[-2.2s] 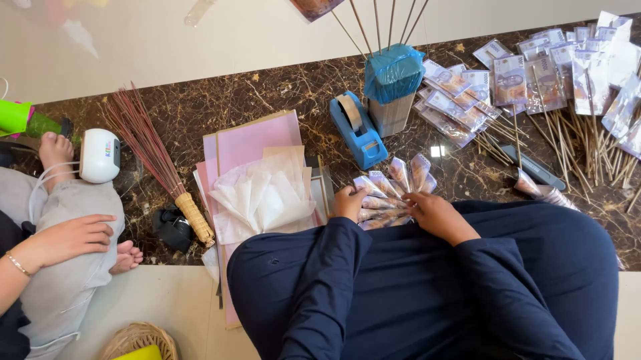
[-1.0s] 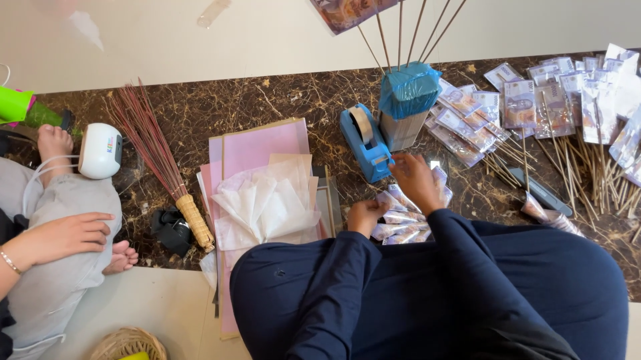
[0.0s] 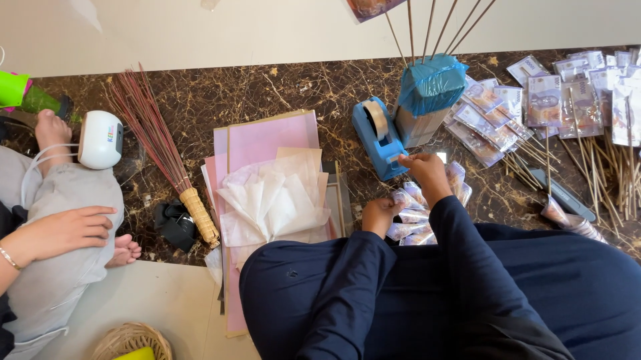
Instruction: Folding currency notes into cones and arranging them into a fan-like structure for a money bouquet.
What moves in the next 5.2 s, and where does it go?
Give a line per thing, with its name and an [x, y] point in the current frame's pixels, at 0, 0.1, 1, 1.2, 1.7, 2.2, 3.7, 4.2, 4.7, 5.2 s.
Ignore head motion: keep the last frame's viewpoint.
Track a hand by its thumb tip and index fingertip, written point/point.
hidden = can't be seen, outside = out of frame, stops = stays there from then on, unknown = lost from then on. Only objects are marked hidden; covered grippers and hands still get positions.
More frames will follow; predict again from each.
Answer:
left hand: [405, 204]/[399, 210] [404, 203]/[400, 210] [407, 207]/[402, 212] [410, 208]/[402, 209] [412, 207]/[405, 208] [410, 207]/[406, 214] [406, 209]/[405, 216] [414, 214]/[403, 211] [411, 198]/[396, 198] [407, 195]/[398, 197]
right hand: [398, 156]/[403, 162] [397, 159]/[402, 165] [423, 207]/[434, 192] [418, 209]/[429, 203] [416, 207]/[428, 203] [416, 206]/[426, 205] [420, 200]/[424, 198] [398, 143]/[403, 152] [409, 166]/[411, 171] [428, 180]/[428, 178]

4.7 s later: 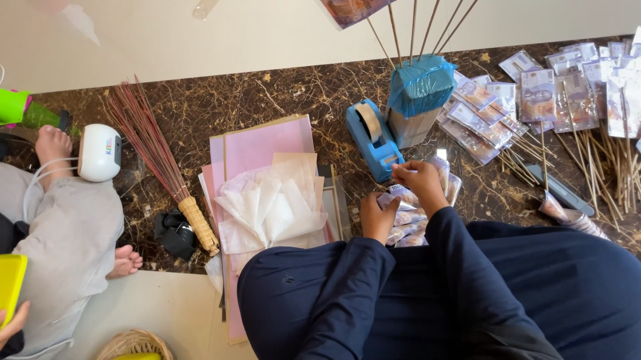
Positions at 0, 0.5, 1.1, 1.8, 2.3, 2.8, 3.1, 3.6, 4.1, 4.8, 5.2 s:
left hand: [399, 198]/[384, 198] [395, 196]/[387, 197] [402, 200]/[395, 191] [408, 205]/[406, 191] [412, 208]/[409, 192] [410, 205]/[409, 191] [413, 205]/[409, 191] [415, 204]/[411, 190] [408, 197]/[402, 187] [412, 195]/[404, 186] [407, 189]/[394, 181]
right hand: [394, 166]/[398, 171] [414, 180]/[415, 178] [411, 202]/[428, 191] [416, 200]/[431, 195] [417, 196]/[429, 196] [417, 198]/[429, 199] [418, 199]/[425, 203] [410, 203]/[419, 207] [416, 208]/[424, 205] [424, 206]/[430, 201] [442, 214]/[444, 200]

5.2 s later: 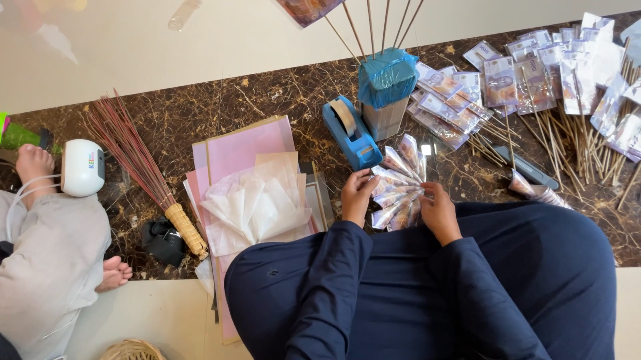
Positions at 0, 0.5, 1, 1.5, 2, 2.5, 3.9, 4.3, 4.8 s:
fan of banknote cones: [401, 186] [413, 186] [416, 186] [396, 194] [398, 198] [402, 195] [393, 191] stops
single banknote cone: hidden hidden hidden hidden [510, 175] [541, 165] [407, 173] [409, 176] [410, 179]
nested stack of banknote cones: [537, 192] [537, 192] [537, 192] [521, 181] [514, 197] [526, 197] stops
left hand: [382, 176]/[371, 170] [387, 180]/[376, 169] [392, 185]/[382, 179] [373, 177]/[370, 177] [379, 179]/[376, 177] [376, 177]/[372, 167] [368, 180]/[362, 167] [398, 205]/[399, 195] [401, 216]/[400, 195]
right hand: [420, 198]/[421, 185] [428, 187]/[430, 186] [424, 193]/[425, 192] [525, 184]/[528, 176] [501, 183]/[501, 182] [535, 163]/[553, 168] [403, 177]/[417, 175] [407, 179]/[416, 178] [420, 158]/[426, 164]

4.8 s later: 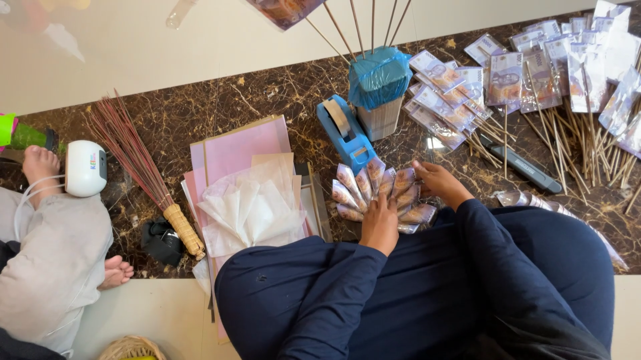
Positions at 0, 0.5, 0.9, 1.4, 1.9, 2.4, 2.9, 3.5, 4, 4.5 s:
fan of banknote cones: [382, 195] [377, 198] [375, 200] [384, 198] [373, 186] [370, 186] [366, 185] [366, 189] [299, 180] [271, 180]
single banknote cone: [404, 181] [405, 193] [404, 206] [413, 203] [412, 203] [403, 201] [402, 200] [404, 200] [340, 177] [308, 167]
left hand: [393, 220]/[392, 198] [392, 219]/[387, 208] [388, 216]/[387, 210] [376, 214]/[363, 199] [390, 207]/[368, 192] [377, 205]/[357, 192] [374, 205]/[351, 190] [375, 208]/[349, 193] [321, 183]/[295, 174] [288, 184]/[267, 182]
right hand: [413, 160]/[421, 165] [405, 192]/[401, 189] [407, 207]/[399, 199] [415, 201]/[405, 197] [406, 197]/[397, 191] [405, 198]/[400, 192] [397, 197]/[395, 189] [396, 199]/[393, 187] [413, 178]/[408, 169] [377, 154]/[380, 147]

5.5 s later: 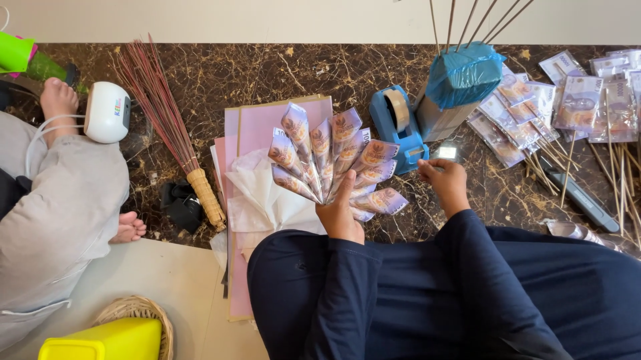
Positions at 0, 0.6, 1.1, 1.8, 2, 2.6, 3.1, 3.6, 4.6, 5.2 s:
fan of banknote cones: [335, 163] [358, 160] [380, 160] [386, 162] [389, 165] [394, 168] [386, 166] [387, 166] [342, 170] [339, 169]
single banknote cone: [375, 156] [401, 162] [417, 169] [422, 163] [424, 163] [427, 167] [426, 166] [432, 169] [375, 153] [372, 152]
left hand: [355, 167]/[323, 162] [383, 171]/[347, 165] [397, 181]/[365, 171] [401, 184]/[368, 174] [397, 185]/[367, 177] [404, 185]/[371, 175] [402, 180]/[365, 172] [409, 184]/[376, 173] [357, 172]/[332, 172] [355, 169]/[332, 168]
right hand: [420, 160]/[423, 162] [462, 179]/[484, 141] [413, 177]/[441, 139] [410, 172]/[453, 138] [407, 170]/[456, 136] [407, 173]/[454, 144] [405, 178]/[449, 142] [405, 172]/[455, 138] [424, 146]/[433, 145] [417, 138]/[420, 142]

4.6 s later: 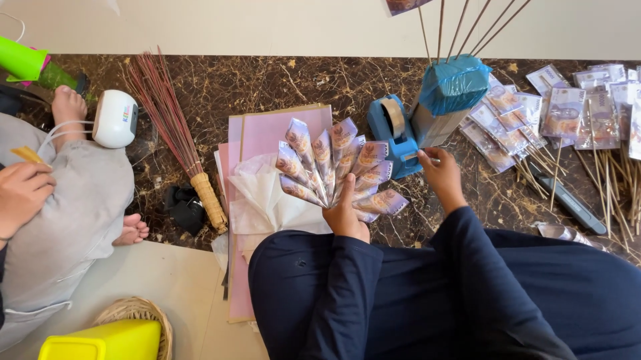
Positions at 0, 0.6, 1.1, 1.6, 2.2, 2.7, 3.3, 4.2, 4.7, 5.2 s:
fan of banknote cones: [339, 172] [336, 171] [334, 169] [334, 169] [339, 169] [342, 166] [343, 168] [352, 166] [366, 163] [377, 161]
single banknote cone: [370, 156] [367, 155] [365, 153] [363, 151] [371, 155] [375, 154] [378, 154] [390, 159] [406, 162] [420, 168]
left hand: [352, 174]/[329, 175] [351, 170]/[329, 171] [349, 173]/[329, 174] [348, 170]/[329, 172] [355, 169]/[332, 171] [359, 171]/[331, 172] [361, 172]/[330, 172] [370, 175]/[338, 174] [383, 175]/[350, 172] [395, 179]/[366, 170]
right hand: [418, 152]/[427, 151] [411, 145]/[414, 149] [417, 165]/[416, 171] [427, 175]/[430, 178] [398, 173]/[403, 169] [376, 171]/[381, 171] [375, 170]/[397, 173] [385, 178]/[416, 160] [400, 182]/[412, 147] [403, 186]/[411, 183]

